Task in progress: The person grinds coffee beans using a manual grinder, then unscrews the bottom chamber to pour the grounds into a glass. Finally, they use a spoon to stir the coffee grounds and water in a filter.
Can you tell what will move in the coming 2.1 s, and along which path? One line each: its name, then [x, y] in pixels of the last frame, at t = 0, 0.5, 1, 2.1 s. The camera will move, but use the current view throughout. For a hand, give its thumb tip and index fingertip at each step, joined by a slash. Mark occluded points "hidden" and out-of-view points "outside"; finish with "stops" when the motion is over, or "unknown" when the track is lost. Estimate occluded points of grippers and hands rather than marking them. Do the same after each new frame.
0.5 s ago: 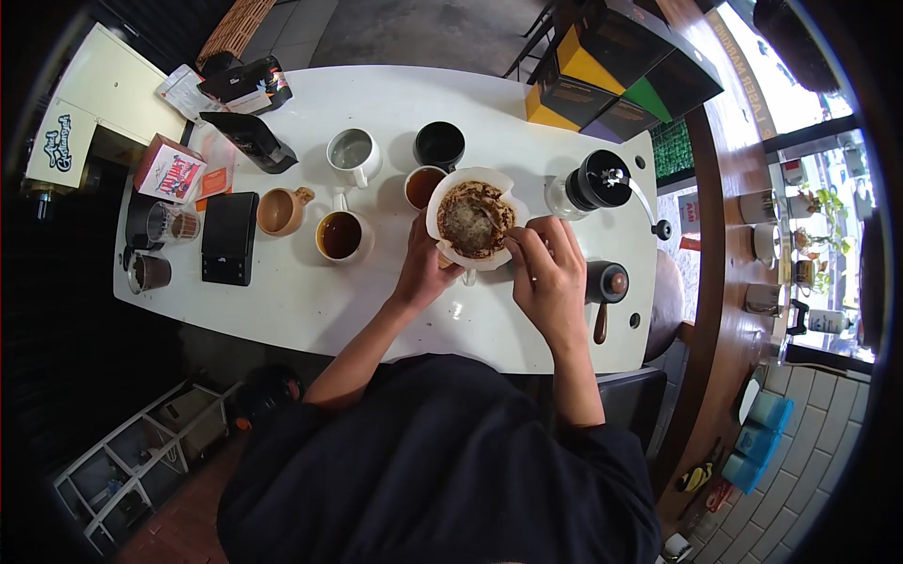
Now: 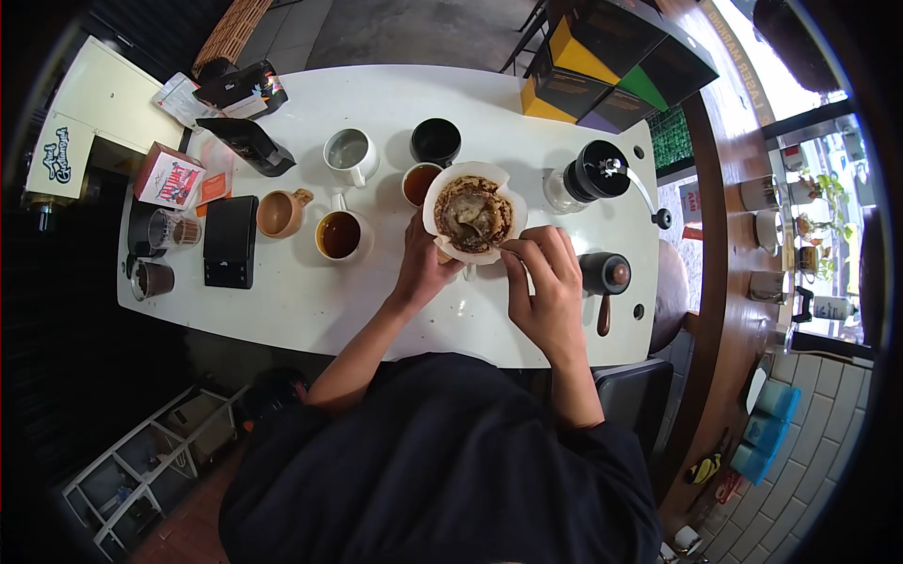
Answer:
metal spoon: [492, 244] [488, 235] [504, 226] [491, 230]
right hand: [507, 257]/[509, 248] [504, 249]/[508, 240] [512, 234]/[516, 227] [503, 238]/[509, 236]

